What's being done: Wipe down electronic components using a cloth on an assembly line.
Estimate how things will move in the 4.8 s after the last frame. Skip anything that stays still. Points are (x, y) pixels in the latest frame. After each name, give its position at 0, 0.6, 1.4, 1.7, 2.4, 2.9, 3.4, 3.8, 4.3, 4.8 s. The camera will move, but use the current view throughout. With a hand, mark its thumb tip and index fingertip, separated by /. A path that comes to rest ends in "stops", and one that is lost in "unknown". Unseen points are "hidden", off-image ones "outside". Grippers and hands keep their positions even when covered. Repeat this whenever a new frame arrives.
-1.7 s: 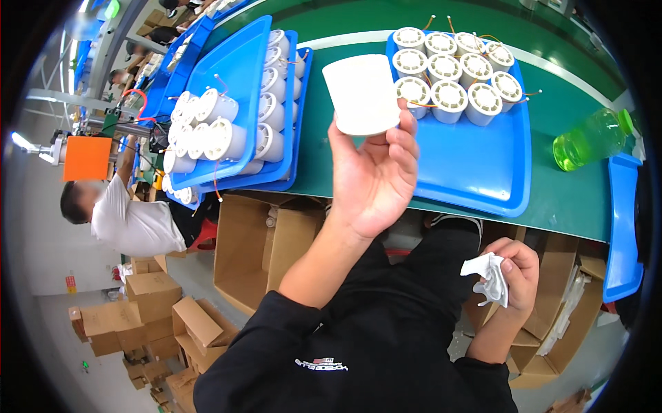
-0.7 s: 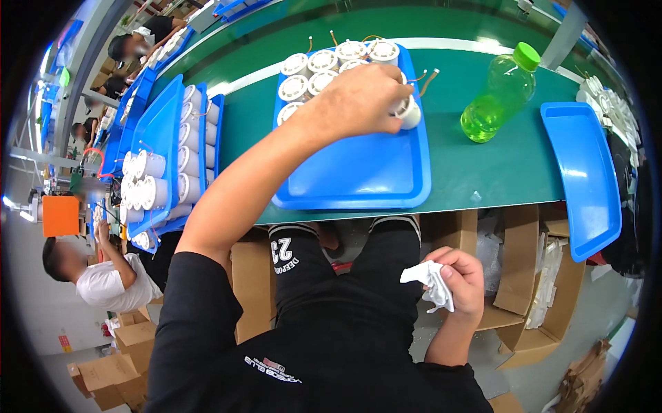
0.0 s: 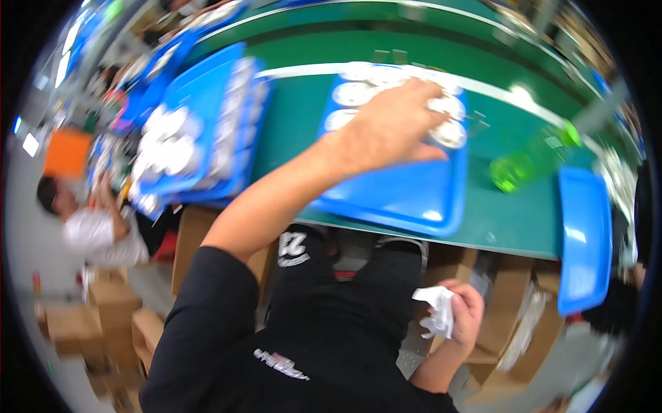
white wiping cloth: (437, 310) (423, 249) (307, 189) (343, 264) (341, 264) (410, 247) (335, 243) (392, 246) (402, 240) (365, 273)
white cylindrical component with wires: (182, 157) (192, 152) (270, 205) (321, 256) (303, 207) (314, 212) (323, 237) (320, 232) (327, 239) (337, 268)
left hand: (434, 147)/(446, 117) (192, 160)/(194, 126) (276, 228)/(258, 185) (318, 269)/(311, 240) (314, 243)/(289, 195) (316, 240)/(302, 198) (329, 263)/(311, 218) (324, 263)/(306, 215) (329, 266)/(307, 224) (332, 285)/(321, 230)
right hand: (454, 298)/(447, 297) (431, 258)/(444, 221) (312, 213)/(297, 197) (337, 231)/(333, 223) (339, 245)/(325, 235) (435, 231)/(428, 209) (339, 240)/(355, 230) (413, 220)/(420, 213) (423, 244)/(427, 226) (350, 295)/(370, 281)

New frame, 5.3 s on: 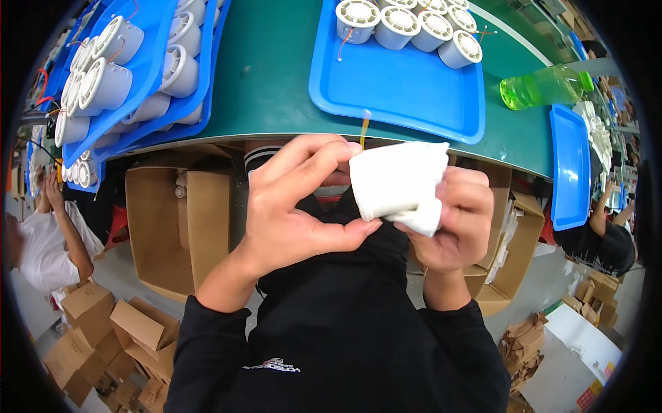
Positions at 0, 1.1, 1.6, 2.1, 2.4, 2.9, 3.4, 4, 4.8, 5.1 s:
white wiping cloth: (422, 191) (426, 147) (429, 163) (436, 166) (455, 167) (444, 175) (429, 168) (410, 128) (380, 180) (359, 138)
white cylindrical component with wires: (385, 182) (365, 178) (373, 167) (389, 163) (399, 150) (352, 52) (357, 41) stops
white cylindrical component with wires: (104, 85) (104, 85) (104, 85) (104, 85) (104, 85) (104, 85) (135, 67) (205, 44) (336, 177) (335, 101)
left hand: (367, 215)/(368, 144) (339, 199)/(331, 171) (342, 189)/(349, 179) (353, 184)/(376, 193) (362, 169)/(384, 166) (345, 66)/(346, 38) (127, 57)/(146, 8) (139, 89)/outside (329, 204)/(319, 148) (344, 144)/(299, 85)
right hand: (388, 219)/(428, 208) (418, 145)/(436, 139) (423, 160)/(438, 154) (430, 166)/(444, 158) (447, 172)/(466, 161) (440, 178)/(453, 171) (433, 169)/(443, 162) (407, 156)/(439, 130) (354, 150)/(343, 142) (362, 139)/(384, 133)

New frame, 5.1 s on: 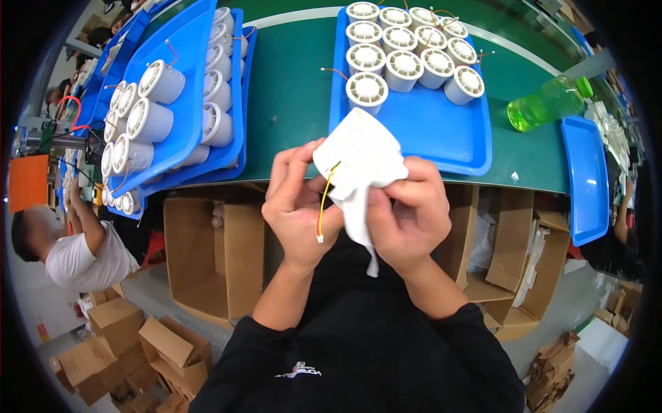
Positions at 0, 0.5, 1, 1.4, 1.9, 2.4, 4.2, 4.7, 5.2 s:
white wiping cloth: (367, 186) (425, 109) (441, 142) (451, 153) (420, 161) (457, 177) (479, 183) (479, 185) (472, 186)
white cylindrical component with wires: (352, 148) (357, 153) (343, 138) (341, 140) (349, 145) (352, 150) (361, 62) (338, 21) (318, 36)
left hand: (358, 189)/(317, 140) (334, 174)/(338, 148) (300, 153)/(340, 141) (296, 156)/(352, 149) (300, 159)/(357, 153) (311, 170)/(356, 144) (357, 102)/(323, 56) (290, 38)/(349, 36) (280, 52)/(356, 43)
right hand: (370, 186)/(387, 181) (438, 102)/(446, 100) (457, 135)/(466, 128) (466, 146)/(477, 139) (432, 160)/(447, 153) (473, 172)/(483, 164) (510, 170)/(514, 167) (508, 172)/(511, 170) (502, 174)/(505, 172)

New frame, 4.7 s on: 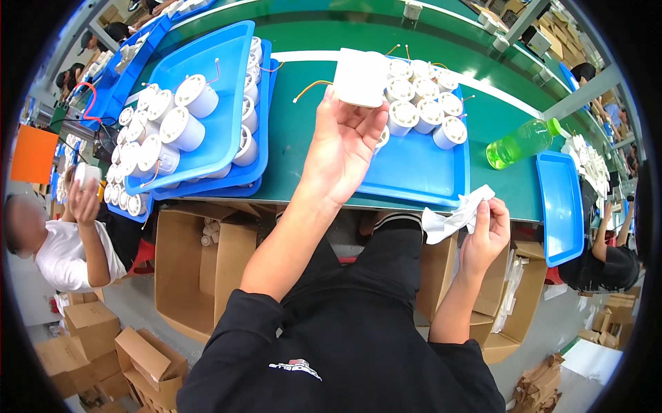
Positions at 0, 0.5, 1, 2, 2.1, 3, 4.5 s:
white wiping cloth: (457, 215) (452, 216) (457, 221) (462, 228) (456, 231) (432, 215) (380, 228)
white cylindrical component with wires: (361, 77) (345, 88) (370, 206) (411, 146) (399, 142) (402, 149) (402, 149)
white cylindrical component with wires: (197, 96) (197, 96) (197, 96) (197, 96) (197, 96) (198, 71) (369, 191)
left hand: (324, 86)/(365, 89) (312, 95)/(374, 99) (302, 186)/(390, 175) (402, 152)/(419, 131) (393, 150)/(406, 129) (196, 79)/(193, 48) (359, 216)/(347, 173)
right hand: (482, 204)/(485, 202) (478, 206)/(480, 204) (481, 213)/(483, 211) (482, 224)/(485, 222) (477, 225)/(481, 224) (456, 204)/(458, 204) (387, 228)/(375, 219)

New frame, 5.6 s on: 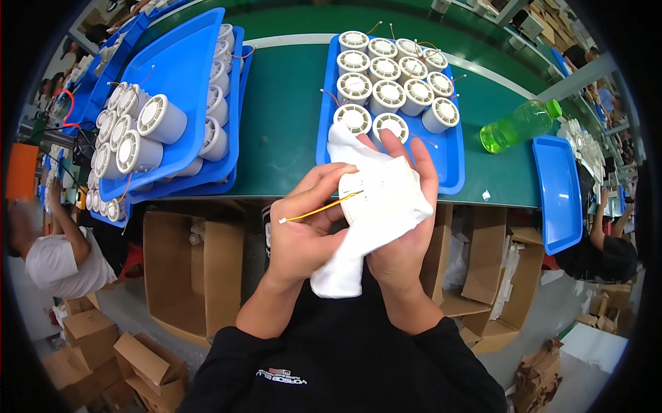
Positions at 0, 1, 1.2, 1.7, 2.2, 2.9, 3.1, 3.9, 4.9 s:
white wiping cloth: (378, 229) (468, 184) (453, 196) (433, 194) (420, 194) (367, 149) (377, 154) (436, 159) (459, 258)
white cylindrical component with wires: (374, 193) (334, 195) (313, 175) (297, 166) (291, 167) (318, 184) (309, 180) (371, 220) (431, 139)
left hand: (367, 229)/(353, 164) (307, 213)/(323, 183) (270, 189)/(312, 172) (262, 180)/(320, 174) (262, 182)/(319, 173) (286, 205)/(349, 182) (282, 204)/(347, 183) (356, 243)/(348, 226) (421, 146)/(436, 121)
right hand: (339, 220)/(424, 137) (488, 168)/(502, 154) (476, 179)/(485, 167) (460, 205)/(459, 168) (436, 198)/(459, 171) (388, 149)/(380, 131) (405, 153)/(411, 138) (479, 166)/(490, 154) (484, 242)/(479, 231)

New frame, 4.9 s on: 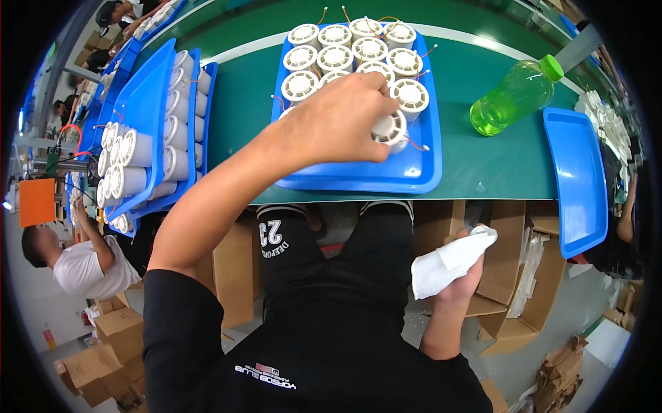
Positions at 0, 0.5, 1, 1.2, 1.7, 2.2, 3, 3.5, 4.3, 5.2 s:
white wiping cloth: (451, 261) (414, 250) (319, 214) (316, 205) (323, 184) (280, 171) (290, 227) (301, 228) (315, 248) (371, 158)
white cylindrical component with wires: (388, 129) (376, 113) stops
white cylindrical component with wires: (136, 148) (136, 148) (136, 148) (136, 148) (144, 147) (108, 133) (274, 207) (286, 205) (282, 215) (293, 195)
left hand: (376, 139)/(394, 106) (370, 165)/(374, 124) (302, 251)/(308, 230) (227, 265)/(219, 235) (143, 152)/(139, 122) (112, 150)/(103, 112) (261, 238)/(256, 223) (273, 232)/(274, 225) (294, 252)/(253, 203) (250, 200)/(295, 191)
right hand: (483, 243)/(475, 230) (448, 235)/(438, 218) (322, 248)/(323, 213) (321, 225)/(318, 200) (336, 200)/(342, 172) (299, 184)/(292, 161) (298, 238)/(268, 218) (300, 234)/(282, 214) (306, 251)/(324, 236) (372, 169)/(388, 150)

